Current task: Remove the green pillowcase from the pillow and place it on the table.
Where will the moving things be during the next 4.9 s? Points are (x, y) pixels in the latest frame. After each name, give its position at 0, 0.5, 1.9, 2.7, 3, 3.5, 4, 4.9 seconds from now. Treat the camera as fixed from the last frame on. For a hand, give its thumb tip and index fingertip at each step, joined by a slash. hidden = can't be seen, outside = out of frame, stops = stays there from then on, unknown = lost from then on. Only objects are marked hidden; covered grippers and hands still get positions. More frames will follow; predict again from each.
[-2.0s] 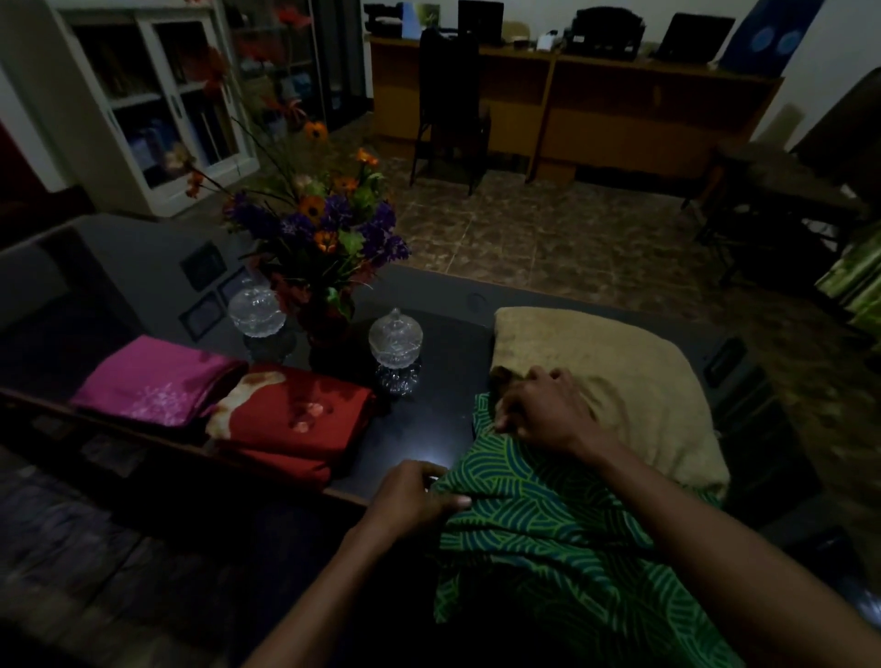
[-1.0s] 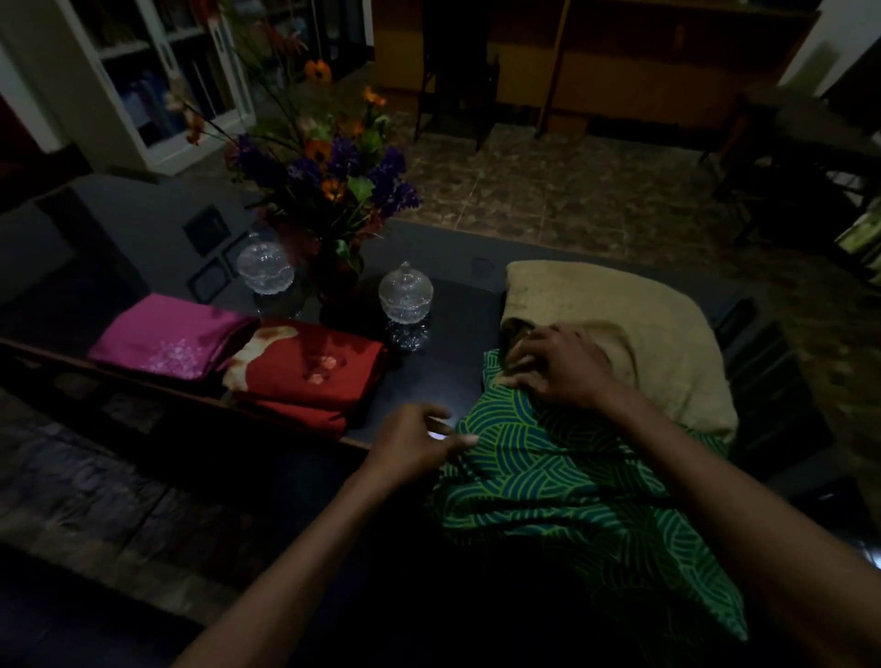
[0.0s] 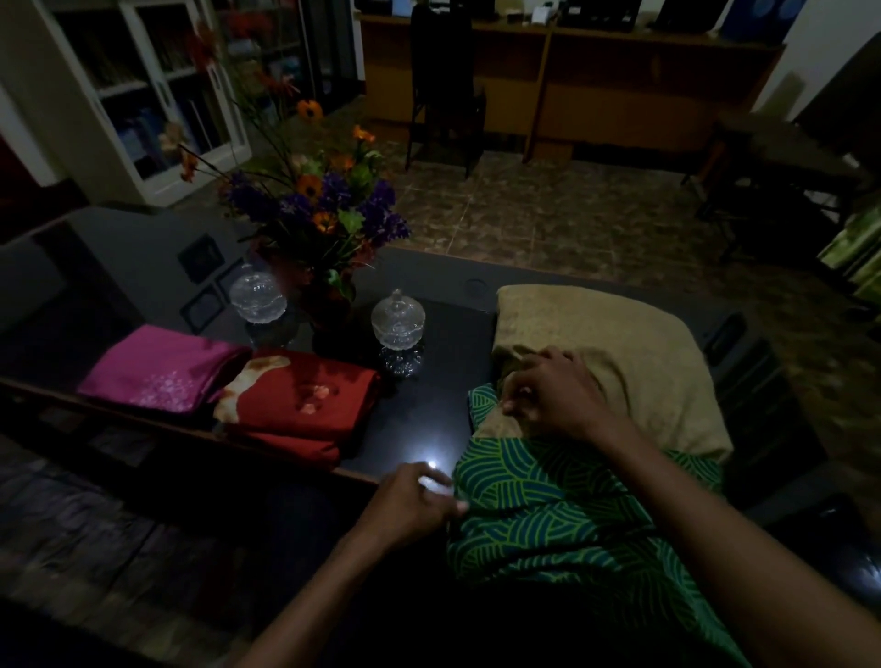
green patterned pillowcase: (571, 523) (573, 530) (594, 596) (623, 571) (634, 582) (655, 588) (639, 597) (717, 609)
beige pillow: (613, 386) (606, 389) (596, 435) (600, 451) (594, 453) (606, 442) (594, 428) (602, 431)
left hand: (470, 507)/(450, 496) (476, 507)/(453, 511) (522, 452)/(494, 412) (506, 504)/(499, 496) (565, 562)/(580, 506) (594, 529)/(575, 513) (723, 456)/(707, 442) (690, 546)/(676, 526)
right hand: (506, 406)/(505, 398) (503, 413)/(496, 413) (578, 593)/(592, 579) (620, 624)/(619, 612) (672, 549)/(699, 530) (742, 568)/(748, 566) (724, 552)/(731, 552) (714, 636)/(734, 591)

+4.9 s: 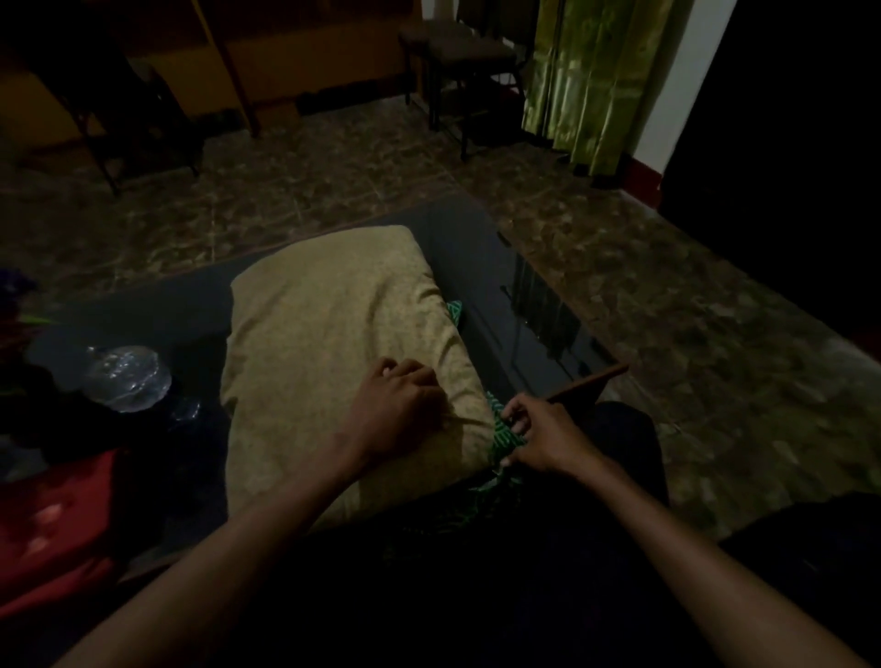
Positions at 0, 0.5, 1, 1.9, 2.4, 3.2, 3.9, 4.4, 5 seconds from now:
green patterned pillowcase: (498, 448) (503, 406) (451, 311) (451, 311) (453, 425) (542, 276) (223, 234) (235, 319) (189, 419)
beige pillow: (344, 372) (353, 375) (359, 381) (328, 382) (310, 370) (334, 371) (354, 382) stops
left hand: (448, 420)/(443, 408) (416, 414)/(423, 408) (311, 377)/(238, 369) (274, 392)/(221, 357) (347, 456)/(337, 401) (443, 399)/(429, 364) (151, 238)/(176, 241) (220, 325)/(222, 295) (221, 429)/(186, 364)
right hand: (506, 468)/(505, 426) (504, 380)/(506, 367) (417, 339)/(453, 353) (397, 356)/(395, 348) (450, 409)/(443, 402) (515, 87)/(501, 69) (267, 147)/(264, 135) (256, 333)/(286, 301) (238, 441)/(199, 378)

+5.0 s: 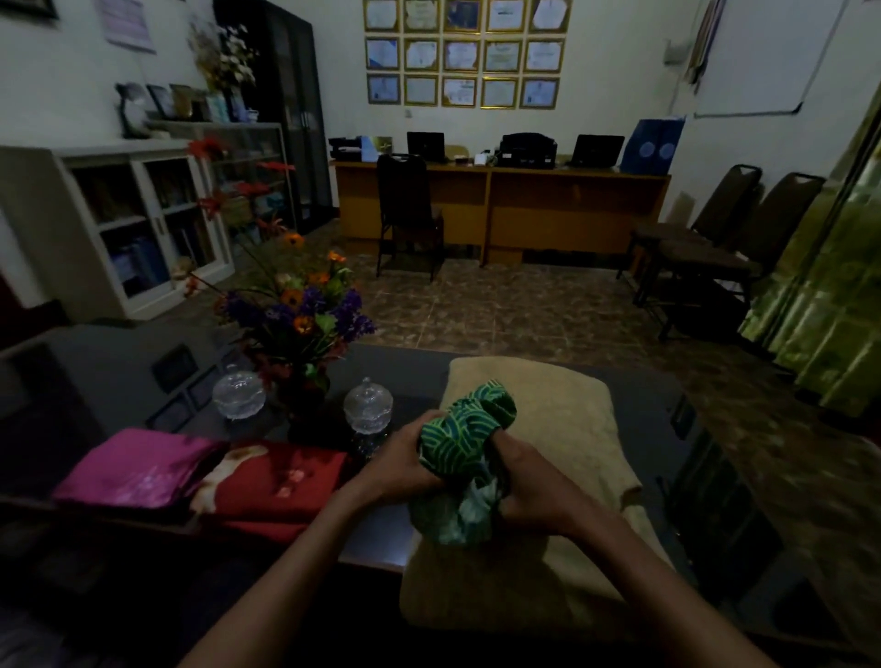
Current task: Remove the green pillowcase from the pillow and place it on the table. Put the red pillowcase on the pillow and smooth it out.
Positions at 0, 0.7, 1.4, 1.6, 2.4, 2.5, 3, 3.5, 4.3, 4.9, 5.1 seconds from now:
green patterned pillowcase: (461, 461) (478, 422) (299, 436) (185, 440) (167, 364) (173, 368) (184, 377) stops
red pillowcase with cat print: (271, 486) (271, 486) (271, 486) (271, 486) (271, 486) (271, 486) (271, 486) (271, 482) (279, 427) (349, 427) (394, 438)
left hand: (464, 479)/(456, 421) (466, 424)/(473, 396) (275, 448)/(282, 397) (143, 464)/(170, 406) (125, 375)/(135, 355) (132, 380)/(146, 366) (153, 412)/(161, 371) (219, 475)/(221, 446) (258, 441)/(270, 426) (345, 404)/(375, 446) (375, 392)/(405, 428)
right hand: (470, 495)/(464, 435) (469, 424)/(475, 373) (281, 461)/(301, 419) (126, 474)/(163, 393) (150, 465)/(175, 425) (156, 471)/(182, 435) (170, 460)/(194, 431) (230, 517)/(272, 453) (281, 422)/(279, 432) (336, 404)/(349, 393) (418, 412)/(414, 403)

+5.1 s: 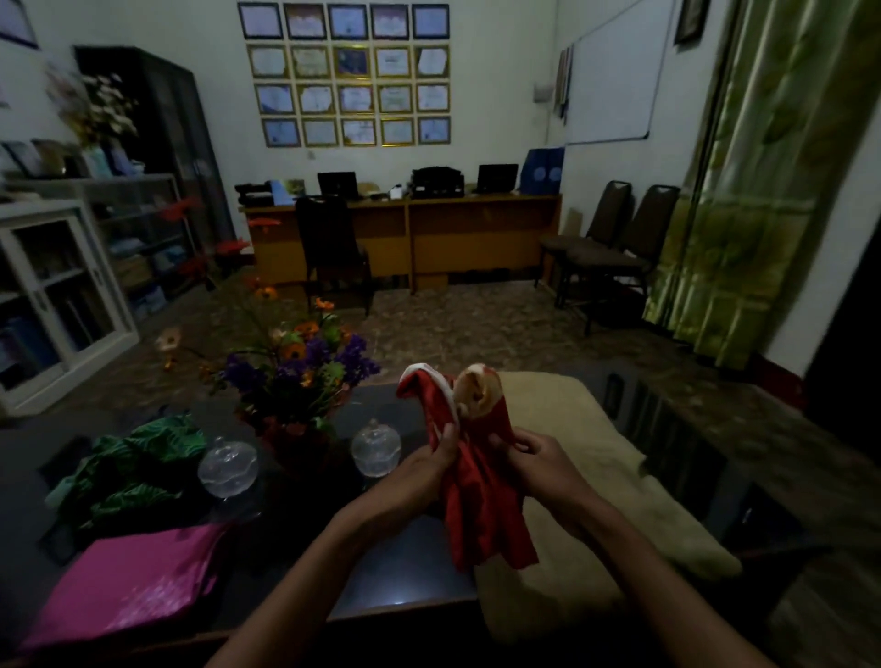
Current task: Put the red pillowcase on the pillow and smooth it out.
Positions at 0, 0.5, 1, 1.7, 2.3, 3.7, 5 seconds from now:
red pillowcase with cat print: (471, 461) (520, 375) (535, 348) (599, 337) (714, 379) (588, 397) (539, 421)
left hand: (458, 421)/(482, 449) (476, 323)/(491, 325) (519, 277)/(532, 295) (518, 281)/(518, 276) (661, 361)/(633, 357) (589, 255)/(569, 245) (440, 347)/(439, 319)
right hand: (488, 432)/(477, 426) (611, 337)/(592, 352) (563, 321)/(557, 314) (729, 159)/(722, 142) (738, 180)/(716, 200) (638, 382)/(628, 344) (674, 425)/(656, 419)

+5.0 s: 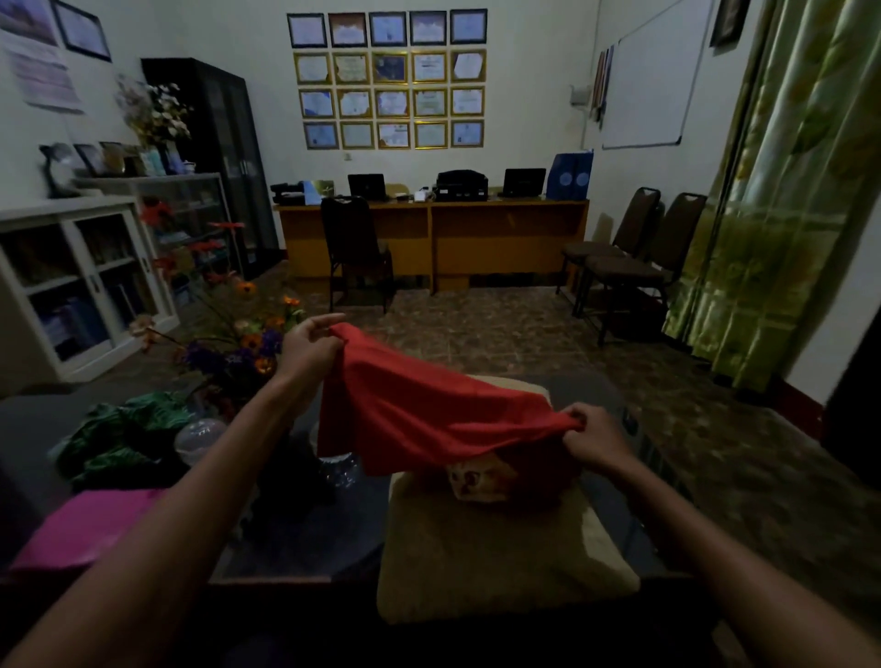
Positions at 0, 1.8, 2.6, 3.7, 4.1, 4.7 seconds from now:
red pillowcase with cat print: (440, 420) (397, 463) (416, 640) (385, 547) (414, 559) (404, 498)
left hand: (341, 344)/(346, 319) (289, 373)/(313, 362) (363, 617)/(365, 624) (352, 496)/(351, 479) (351, 433)/(344, 437) (316, 402)/(321, 386)
right hand: (571, 436)/(553, 428) (447, 389)/(436, 365) (425, 655)/(412, 651) (390, 449)/(398, 446) (420, 442)/(428, 444) (453, 337)/(429, 305)

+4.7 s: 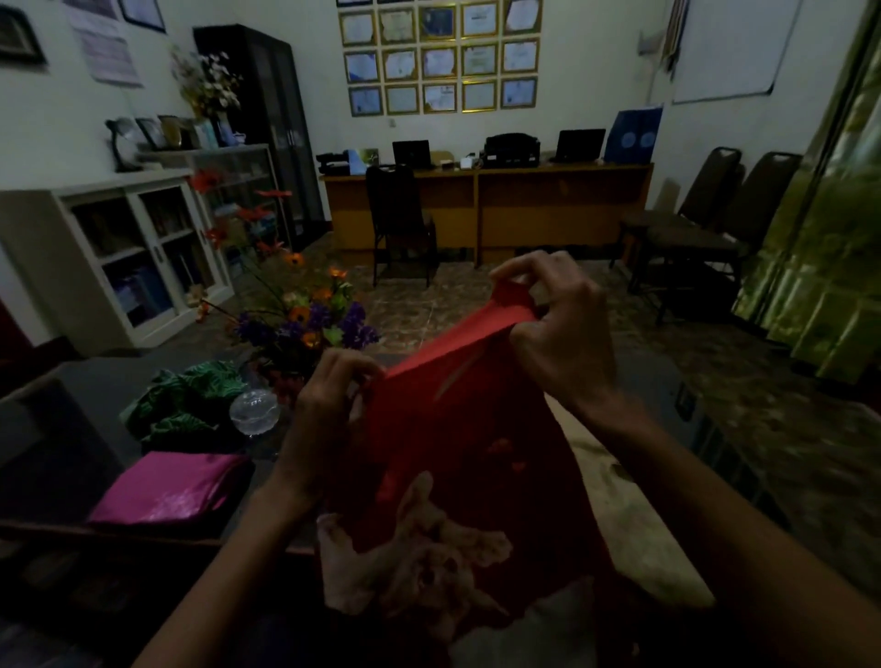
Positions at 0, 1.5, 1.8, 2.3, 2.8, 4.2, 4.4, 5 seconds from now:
red pillowcase with cat print: (461, 496) (486, 532) (504, 533) (440, 505) (417, 508) (480, 468) (479, 434) (452, 395)
left hand: (367, 385)/(372, 369) (363, 502)/(360, 477) (536, 417)/(532, 356) (403, 295)/(400, 292) (393, 405)/(386, 342) (416, 385)/(374, 426) (366, 320)/(370, 343) (317, 279)/(324, 289)
right hand: (520, 320)/(494, 281) (552, 398)/(546, 406) (522, 411)/(504, 394) (464, 444)/(462, 332) (453, 313)/(419, 300) (600, 310)/(584, 283) (579, 300)/(572, 274) (557, 241)/(550, 240)

